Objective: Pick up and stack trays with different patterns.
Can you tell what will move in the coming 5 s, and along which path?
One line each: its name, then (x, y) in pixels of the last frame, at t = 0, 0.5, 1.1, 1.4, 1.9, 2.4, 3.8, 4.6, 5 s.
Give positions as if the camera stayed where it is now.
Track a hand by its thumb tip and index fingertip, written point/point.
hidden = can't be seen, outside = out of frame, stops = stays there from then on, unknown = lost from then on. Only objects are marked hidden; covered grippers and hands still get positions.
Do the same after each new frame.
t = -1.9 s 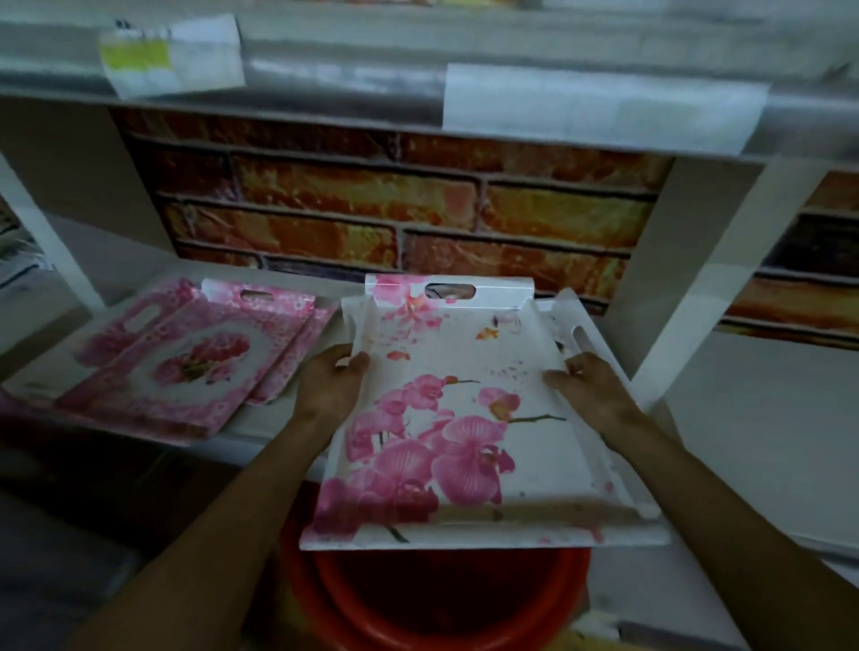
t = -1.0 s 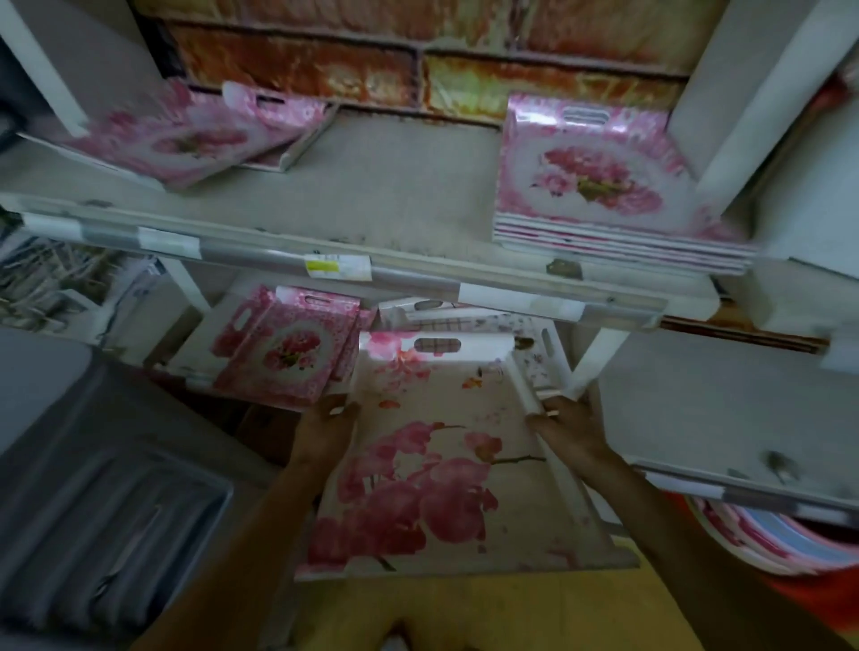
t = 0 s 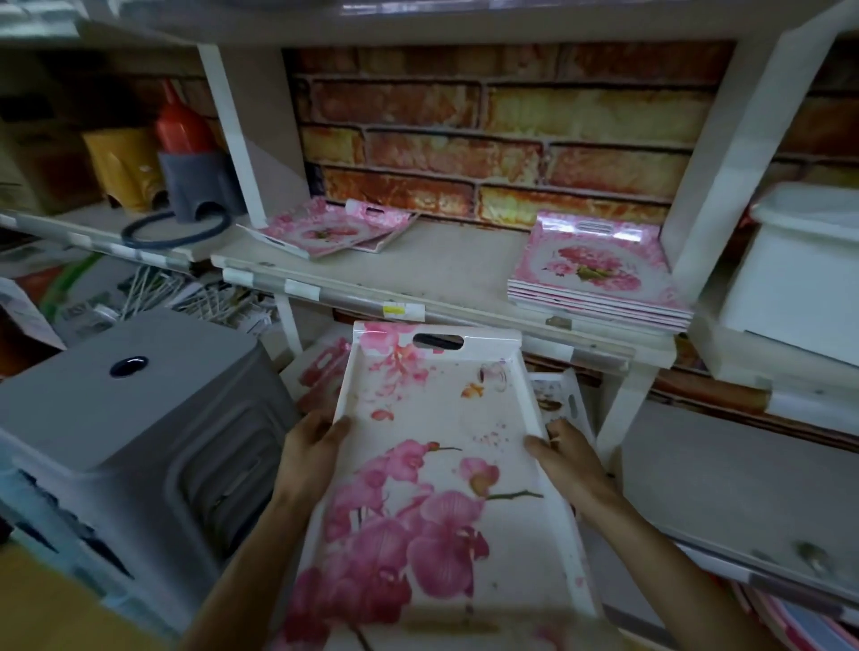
white tray with pink orchids: (436, 470) (467, 428) (512, 323) (531, 294) (566, 274) (584, 267) (590, 268) (591, 267) (593, 262)
left hand: (346, 416)/(352, 419) (370, 379)/(377, 366) (432, 270)/(439, 262) (461, 247)/(468, 238) (499, 234)/(509, 233) (524, 238)/(532, 239) (536, 242)/(526, 241) (531, 242)/(534, 245) (526, 252)/(526, 251)
right hand: (526, 439)/(538, 445) (563, 394)/(581, 411) (603, 302)/(607, 307) (624, 277)/(617, 278) (656, 265)/(662, 259) (661, 261)/(667, 256) (661, 270)/(669, 255) (660, 274)/(669, 256) (657, 267)/(662, 263)

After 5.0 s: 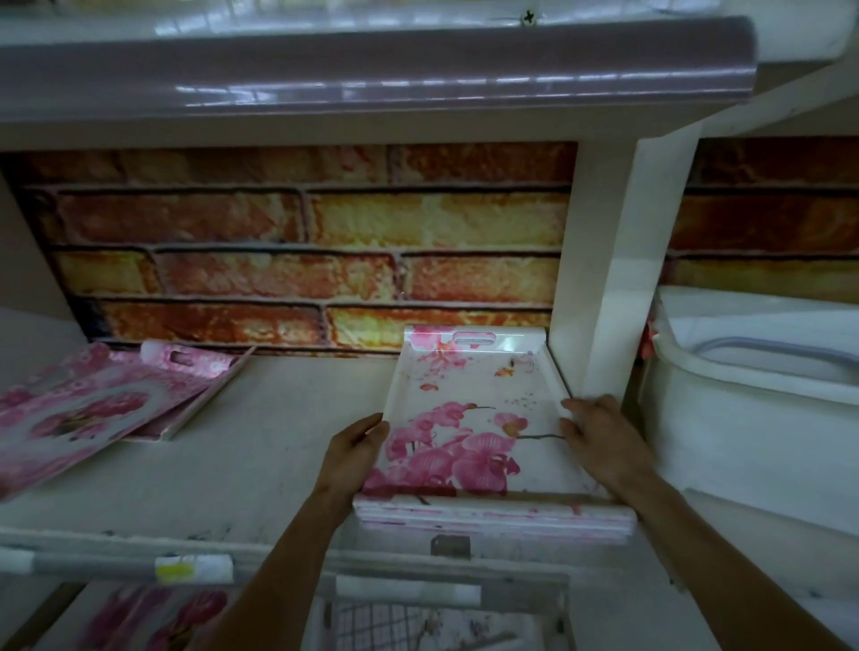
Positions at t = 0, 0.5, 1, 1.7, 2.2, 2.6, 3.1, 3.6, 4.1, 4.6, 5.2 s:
white plaid and floral tray: (429, 628) (429, 628) (429, 628) (429, 628) (429, 628) (429, 628) (415, 628) (416, 621) (412, 634) (390, 644) (380, 639)
left hand: (387, 423)/(388, 414) (349, 462)/(360, 449) (297, 606)/(314, 620) outside outside outside outside (354, 631)/(349, 617) outside outside (305, 650)/(318, 633)
right hand: (562, 419)/(564, 404) (480, 460)/(467, 455) (374, 643)/(365, 647) outside outside outside (429, 638)/(421, 634) outside/(418, 649) outside outside (427, 621)/(428, 589)

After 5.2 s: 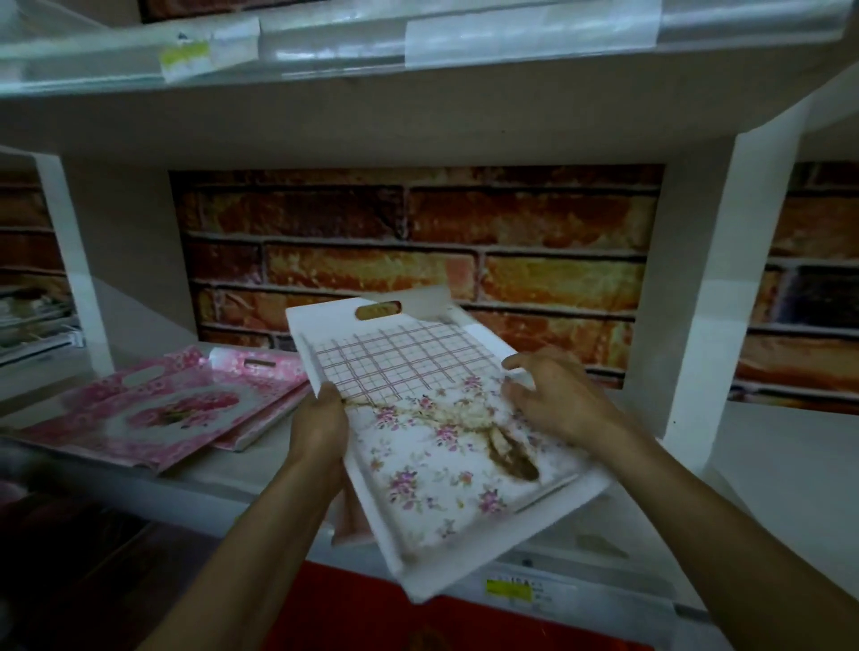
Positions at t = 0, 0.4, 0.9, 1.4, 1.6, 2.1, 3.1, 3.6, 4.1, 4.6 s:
white plaid and floral tray: (432, 416) (466, 440) (444, 436) (365, 390) (291, 299) hidden hidden outside outside outside
left hand: (328, 377)/(348, 384) (354, 365)/(366, 382) (334, 346)/(342, 354) (217, 291)/(241, 313) (114, 157)/(149, 216) outside outside outside outside outside
right hand: (505, 385)/(505, 361) (554, 380)/(551, 360) (543, 369)/(538, 351) (524, 323)/(526, 317) (529, 239)/(528, 246) outside outside outside outside outside

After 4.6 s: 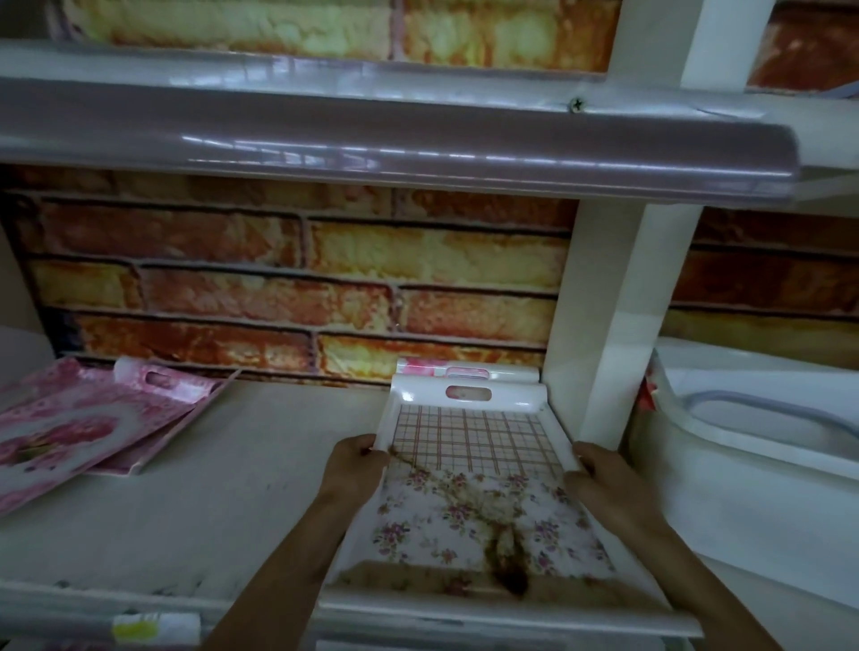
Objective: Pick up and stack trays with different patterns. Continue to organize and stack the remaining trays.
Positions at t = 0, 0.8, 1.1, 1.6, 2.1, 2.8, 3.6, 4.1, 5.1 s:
white plaid and floral tray: (476, 486) (476, 459) (472, 461) (473, 461) (474, 459) (469, 464) stops
left hand: (381, 453)/(391, 457) (389, 431)/(394, 433) (390, 427)/(382, 424) (382, 431)/(387, 418) (381, 445)/(384, 430) (314, 508)/(330, 503) outside outside outside
right hand: (573, 476)/(557, 462) (562, 467)/(558, 438) (558, 464)/(562, 429) (558, 466)/(557, 430) (563, 467)/(559, 446) (465, 479)/(449, 475) outside outside outside

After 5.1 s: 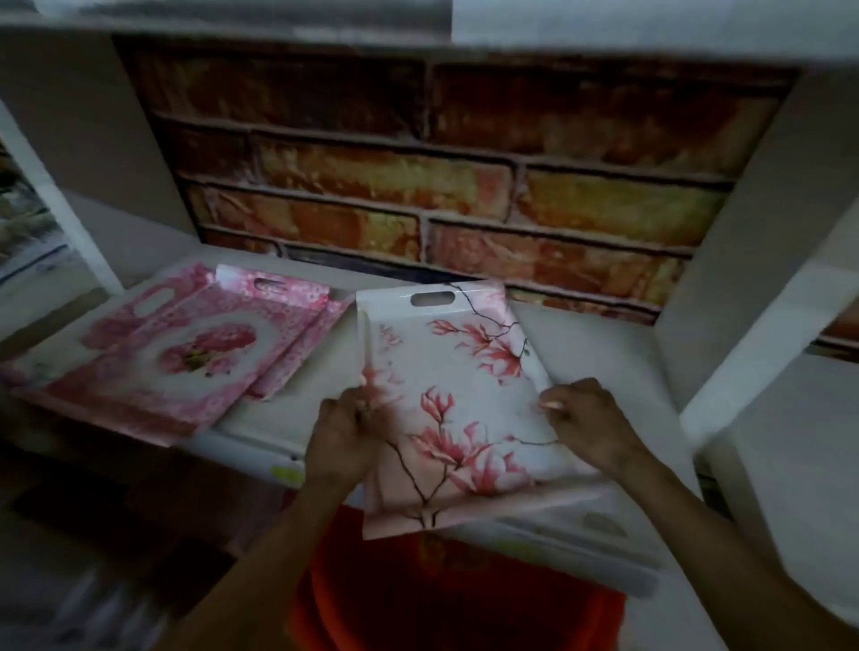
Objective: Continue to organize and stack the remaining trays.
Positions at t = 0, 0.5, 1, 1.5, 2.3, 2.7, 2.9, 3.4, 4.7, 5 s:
pale pink tray with magnolia branches: (456, 403) (456, 401) (455, 400) (453, 404) (455, 409) (453, 437) (442, 470) (380, 643) hidden hidden
left hand: (374, 413)/(372, 401) (372, 393)/(371, 389) (376, 392)/(372, 369) (370, 383)/(363, 376) (374, 380)/(366, 376) (359, 402)/(360, 396) (331, 409)/(333, 404) (77, 529)/(117, 496) unknown
right hand: (546, 413)/(547, 418) (531, 411)/(541, 394) (539, 402)/(534, 390) (540, 400)/(539, 387) (542, 386)/(536, 383) (550, 426)/(551, 425) (562, 459)/(562, 458) (612, 533)/(646, 556) unknown

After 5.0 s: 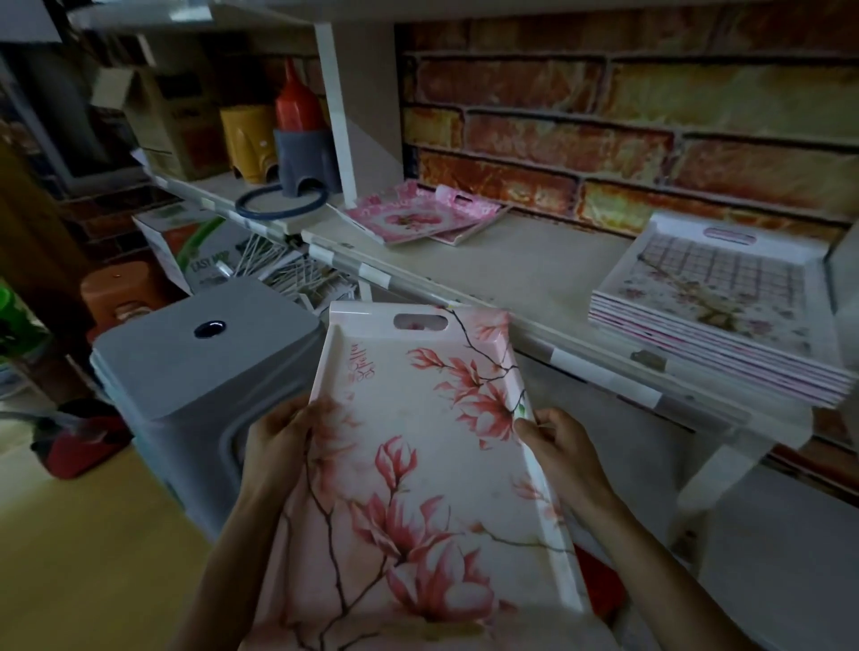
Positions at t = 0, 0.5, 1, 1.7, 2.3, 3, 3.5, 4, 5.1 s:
pale pink tray with magnolia branches: (419, 463) (486, 393) (478, 309) (565, 274) (682, 283) (711, 292) (711, 290) (709, 296) (713, 290)
left hand: (325, 399)/(335, 400) (398, 334)/(410, 329) (408, 248)/(415, 243) (498, 212)/(509, 207) (605, 226)/(619, 221) (639, 243)/(648, 241) (640, 240)/(641, 245) (637, 247)/(635, 250) (620, 253)/(625, 253)
right hand: (516, 422)/(527, 436) (594, 360)/(598, 371) (575, 290)/(580, 308) (681, 259)/(670, 273) (813, 272)/(802, 275) (830, 294)/(821, 297) (827, 292)/(830, 306) (828, 297)/(831, 312) (840, 299)/(839, 310)

